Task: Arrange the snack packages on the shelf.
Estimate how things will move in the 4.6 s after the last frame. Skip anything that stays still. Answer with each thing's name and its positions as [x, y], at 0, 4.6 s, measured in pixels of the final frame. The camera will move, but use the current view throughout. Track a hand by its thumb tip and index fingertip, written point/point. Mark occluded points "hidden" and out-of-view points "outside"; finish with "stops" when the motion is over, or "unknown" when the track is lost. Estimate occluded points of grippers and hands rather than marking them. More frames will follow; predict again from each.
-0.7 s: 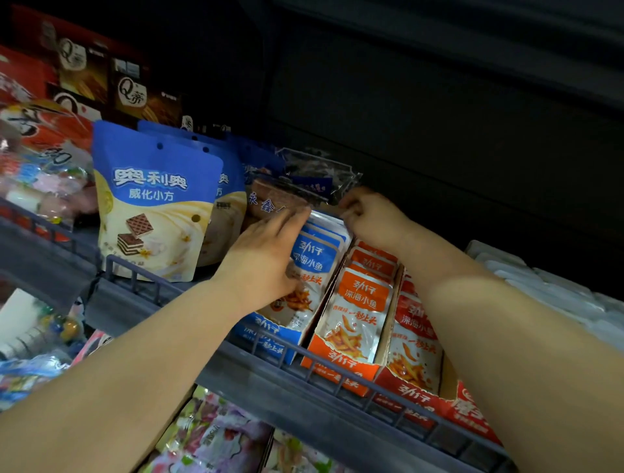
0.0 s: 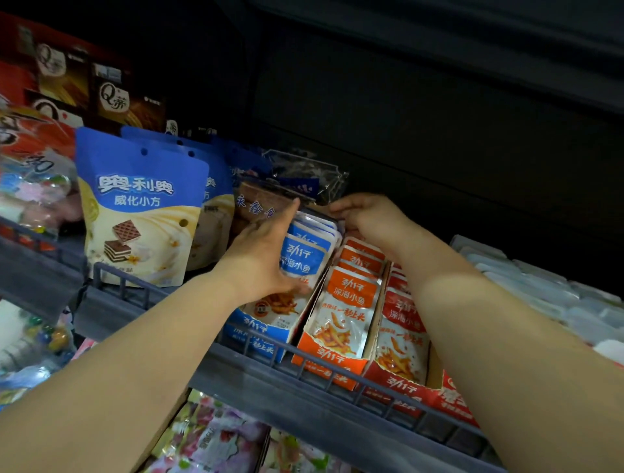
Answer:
left hand: [312, 289]/[298, 193] [404, 324]/[411, 319]
right hand: [337, 217]/[322, 211] [416, 226]/[405, 232]

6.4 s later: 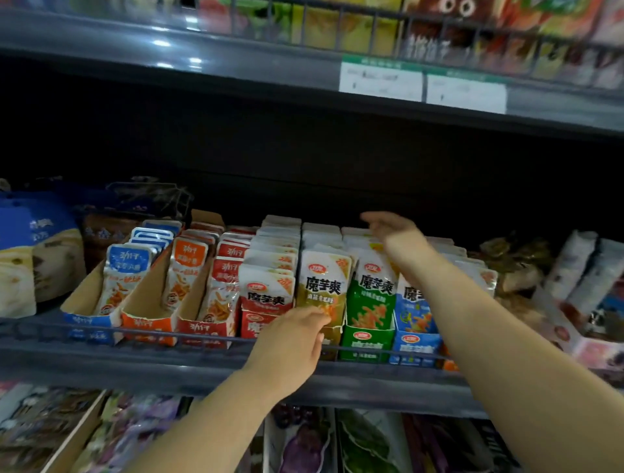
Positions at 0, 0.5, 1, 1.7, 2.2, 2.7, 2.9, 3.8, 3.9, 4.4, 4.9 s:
left hand: [327, 316]/[341, 293] [323, 315]/[309, 267] [320, 322]/[314, 275] [324, 330]/[325, 283] [328, 330]/[327, 282] [335, 357]/[329, 316] [330, 328]/[333, 299] [321, 316]/[335, 321] [324, 315]/[338, 316] [328, 312]/[338, 285] [309, 340]/[321, 305]
right hand: [371, 224]/[355, 216] [329, 280]/[338, 258] [317, 276]/[332, 254] [337, 249]/[333, 250] [336, 240]/[328, 239] [328, 304]/[339, 286] [326, 302]/[336, 288] [349, 326]/[330, 311] [352, 328]/[329, 312] [353, 332]/[330, 316] [360, 304]/[337, 292]

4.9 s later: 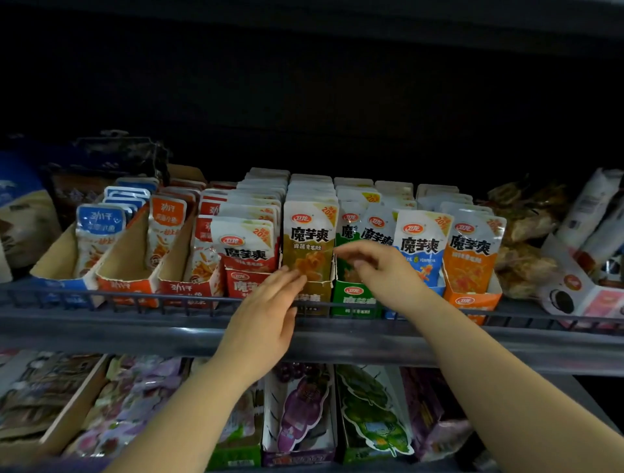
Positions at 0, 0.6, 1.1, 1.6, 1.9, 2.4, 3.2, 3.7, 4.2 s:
green konjac snack packet: [371, 237] [371, 237] [371, 237] [367, 247] [359, 238] [358, 247] [356, 234] [351, 242] [355, 227]
left hand: [296, 297]/[308, 261] [293, 317]/[296, 275] [314, 320]/[313, 278] [334, 327]/[335, 287] [333, 327]/[336, 290] [332, 332]/[336, 294] [332, 333]/[336, 298] [330, 330]/[330, 284] [336, 284]/[329, 233]
right hand: [351, 257]/[326, 245] [304, 247]/[293, 242] [365, 206]/[375, 184] [380, 228]/[372, 206] [362, 209]/[355, 200] [364, 227]/[355, 193] [359, 204]/[354, 193] [357, 228]/[347, 226] [347, 261]/[331, 263]

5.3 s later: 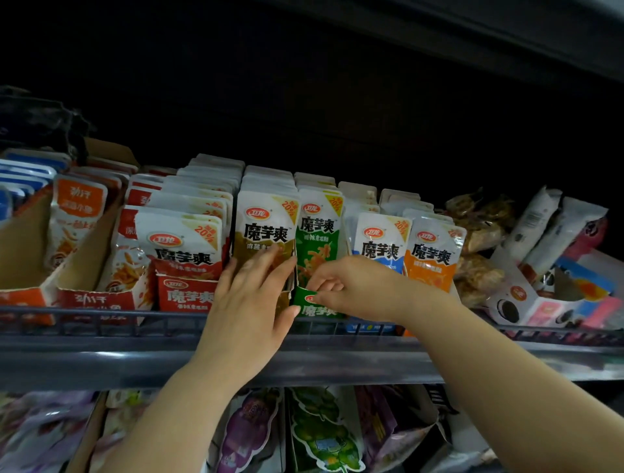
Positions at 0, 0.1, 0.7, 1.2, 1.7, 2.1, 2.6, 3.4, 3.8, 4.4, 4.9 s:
left hand: [293, 304]/[288, 256] [298, 304]/[291, 256] [320, 313]/[321, 282] [349, 350]/[358, 300] [325, 345]/[353, 299] [327, 354]/[359, 303] [322, 350]/[358, 301] [328, 360]/[360, 300] [323, 357]/[357, 297] [417, 329]/[415, 290] [405, 311]/[438, 280]
right hand: [307, 292]/[301, 288] [310, 295]/[302, 295] [368, 271]/[355, 273] [370, 285]/[355, 293] [373, 286]/[346, 288] [366, 285]/[354, 296] [358, 281]/[351, 290] [359, 244]/[360, 185] [358, 223]/[365, 176] [475, 231]/[469, 216] [423, 284]/[409, 285]

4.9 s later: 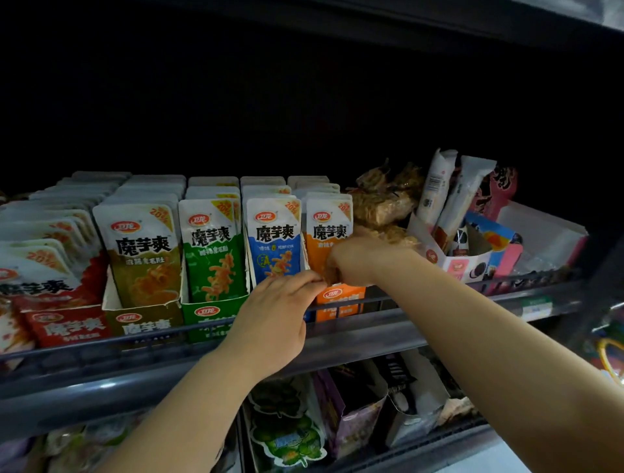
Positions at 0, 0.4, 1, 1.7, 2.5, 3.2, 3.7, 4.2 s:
left hand: [307, 297]/[337, 259] [299, 299]/[335, 258] [300, 301]/[334, 259] stops
right hand: [334, 265]/[326, 268] [328, 269]/[323, 266] [329, 222]/[318, 211] [298, 217]/[307, 170] [327, 262]/[315, 270] [325, 266]/[309, 266] [329, 275]/[311, 279] [326, 250]/[312, 253]

